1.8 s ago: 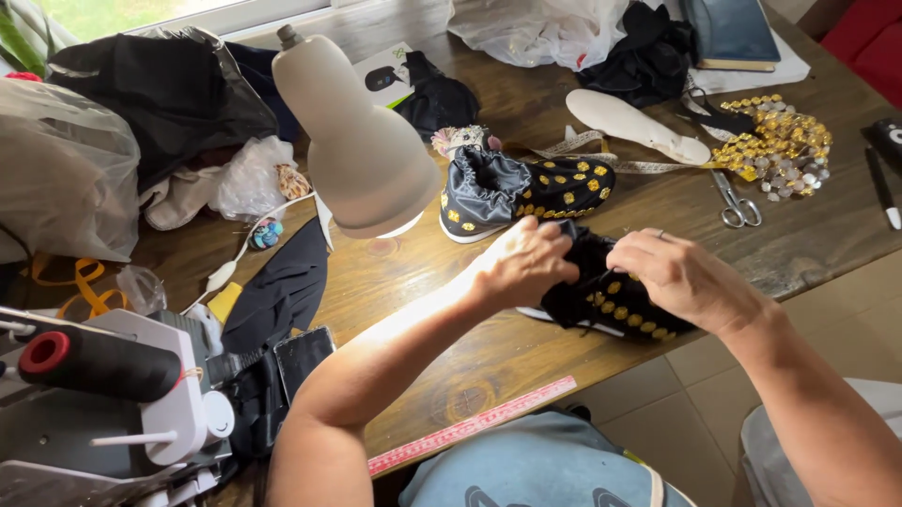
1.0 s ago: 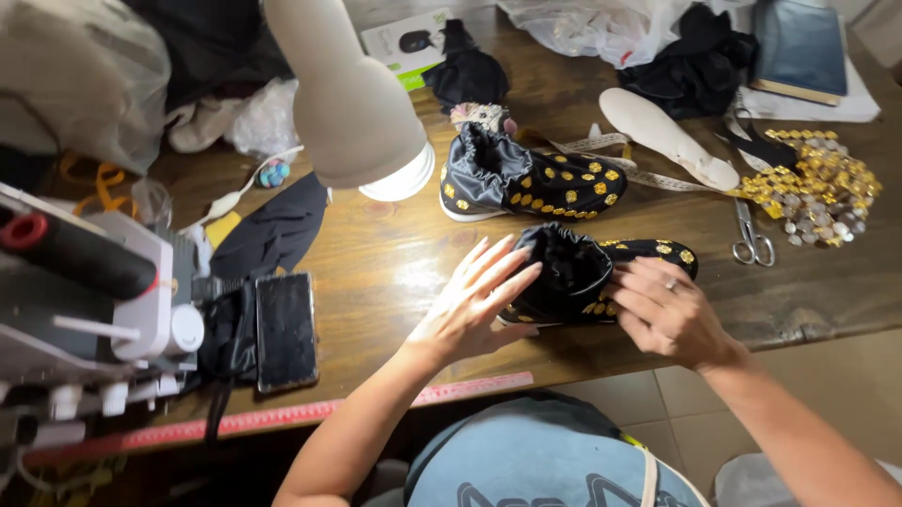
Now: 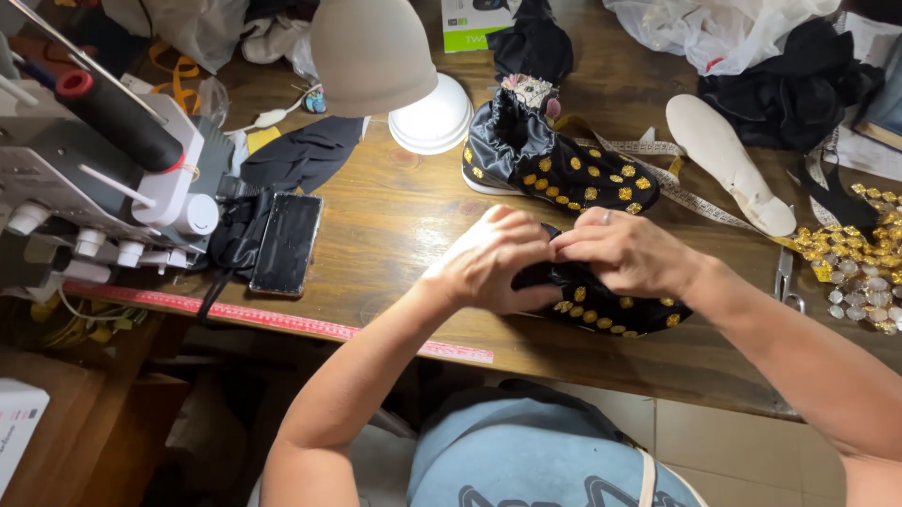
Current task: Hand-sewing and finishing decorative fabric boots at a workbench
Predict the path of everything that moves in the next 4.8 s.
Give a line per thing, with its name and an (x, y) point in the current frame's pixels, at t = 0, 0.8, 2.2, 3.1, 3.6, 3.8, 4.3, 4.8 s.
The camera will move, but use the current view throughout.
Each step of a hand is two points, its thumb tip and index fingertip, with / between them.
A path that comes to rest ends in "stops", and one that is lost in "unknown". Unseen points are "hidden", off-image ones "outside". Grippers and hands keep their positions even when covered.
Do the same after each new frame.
black satin boot with gold ornaments: (595, 293) (590, 290) (573, 307) (557, 299) (569, 305) (565, 306) (555, 295) (556, 303)
left hand: (556, 303)/(545, 264) (549, 330)/(536, 274) (560, 288)/(539, 275) (547, 287)/(525, 283) (548, 285)/(526, 284) (545, 279)/(520, 285) (556, 319)/(553, 316) (573, 378)/(570, 369)
right hand: (591, 256)/(563, 263) (609, 334)/(608, 259) (606, 268)/(601, 271) (579, 313)/(589, 302) (703, 313)/(695, 317) (784, 366)/(781, 372) (584, 313)/(586, 311) (684, 359)/(682, 364)

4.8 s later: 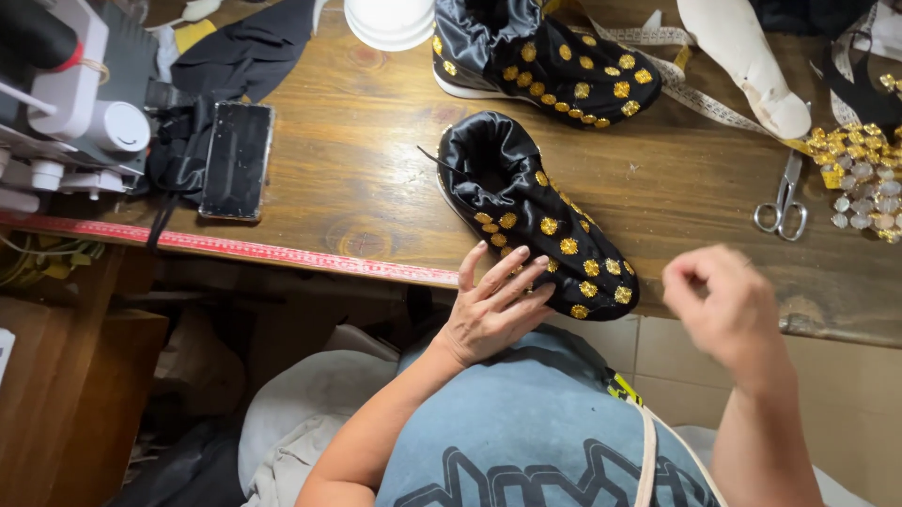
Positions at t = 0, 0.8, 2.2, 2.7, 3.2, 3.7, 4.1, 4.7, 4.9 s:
left hand: (552, 299)/(549, 290) (584, 310)/(584, 307) (601, 318)/(607, 255) (599, 315)/(610, 255) (602, 317)/(609, 254) (605, 309)/(620, 297) (578, 304)/(622, 306) (599, 305)/(598, 303) (603, 301)/(597, 302)
right hand: (673, 276)/(670, 281) (609, 300)/(608, 299) (646, 304)/(670, 299) (617, 298)/(613, 292) (621, 309)/(623, 314) (660, 412)/(656, 413) (642, 370)/(647, 352) (614, 305)/(633, 269) (615, 305)/(634, 268)

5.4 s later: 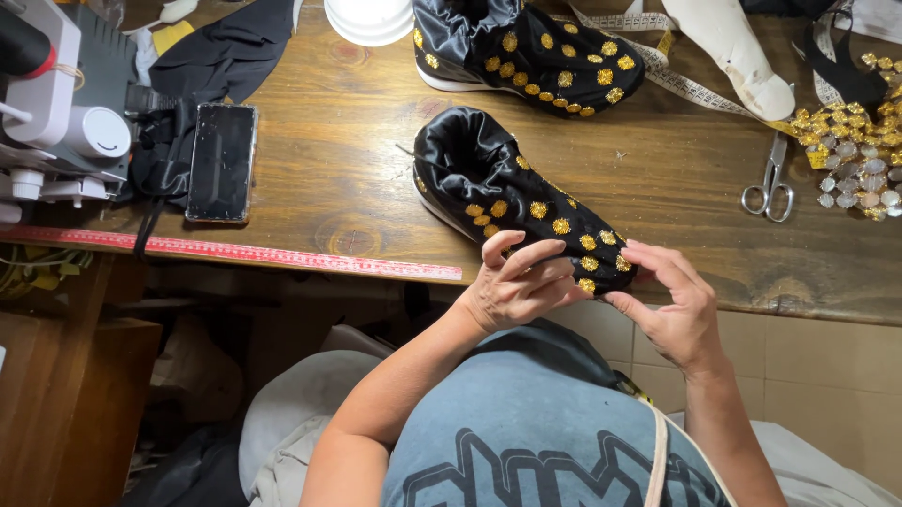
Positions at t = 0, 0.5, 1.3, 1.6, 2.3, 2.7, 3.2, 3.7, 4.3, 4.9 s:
black satin boot with gold ornaments: (517, 203) (519, 202) (510, 196) (507, 183) (473, 150) (462, 193) (430, 215) (428, 212) (402, 172) (417, 178)
black satin boot with gold ornaments: (526, 55) (526, 55) (526, 55) (526, 55) (526, 55) (526, 55) (526, 55) (512, 42) (548, 182) (511, 182)
left hand: (588, 283)/(568, 286) (554, 293)/(541, 253) (563, 288)/(556, 255) (569, 275)/(557, 246) (537, 246)/(540, 187) (504, 293)/(503, 252) (430, 278)/(359, 221) (453, 285)/(368, 209) (408, 260)/(350, 160) (353, 203)/(345, 163)
right hand: (605, 293)/(623, 256) (594, 296)/(614, 261) (577, 283)/(578, 275) (582, 264)/(584, 257) (557, 237)/(570, 197) (536, 293)/(529, 270) (495, 279)/(502, 239) (482, 68)/(477, 22) (519, 95)/(542, 87) (473, 124)/(465, 69)

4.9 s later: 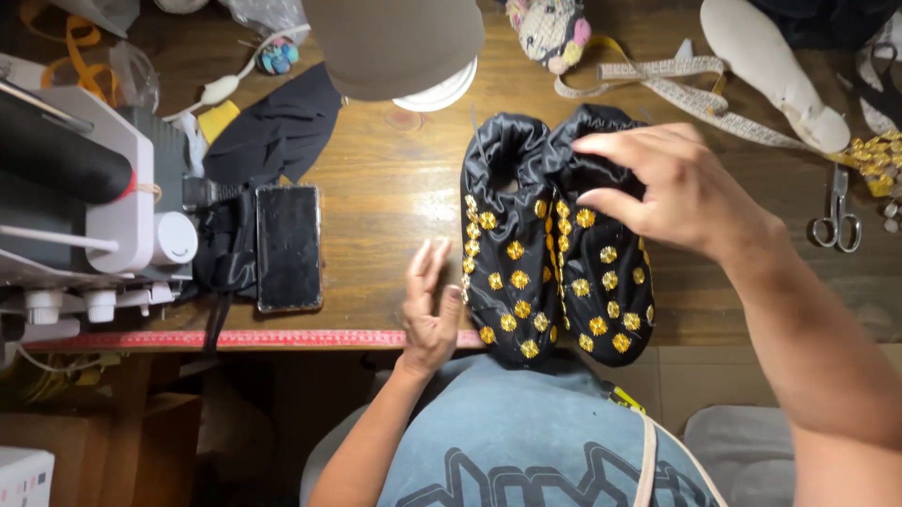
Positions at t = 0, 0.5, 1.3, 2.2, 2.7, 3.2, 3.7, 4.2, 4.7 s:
left hand: (460, 288)/(439, 243) (444, 374)/(429, 359) (569, 171)/(580, 130) (646, 125)/(642, 106) (620, 187)/(624, 159) (596, 205)/(581, 183) (509, 193)/(514, 185) (496, 135)/(485, 111) (581, 207)/(511, 214)
right hand: (588, 203)/(578, 150) (591, 142)/(549, 132) (664, 136)/(657, 104) (738, 92)/(736, 101) (681, 154)/(710, 111) (625, 182)/(604, 183) (587, 236)/(580, 174) (588, 184)/(587, 178) (584, 221)/(589, 201)

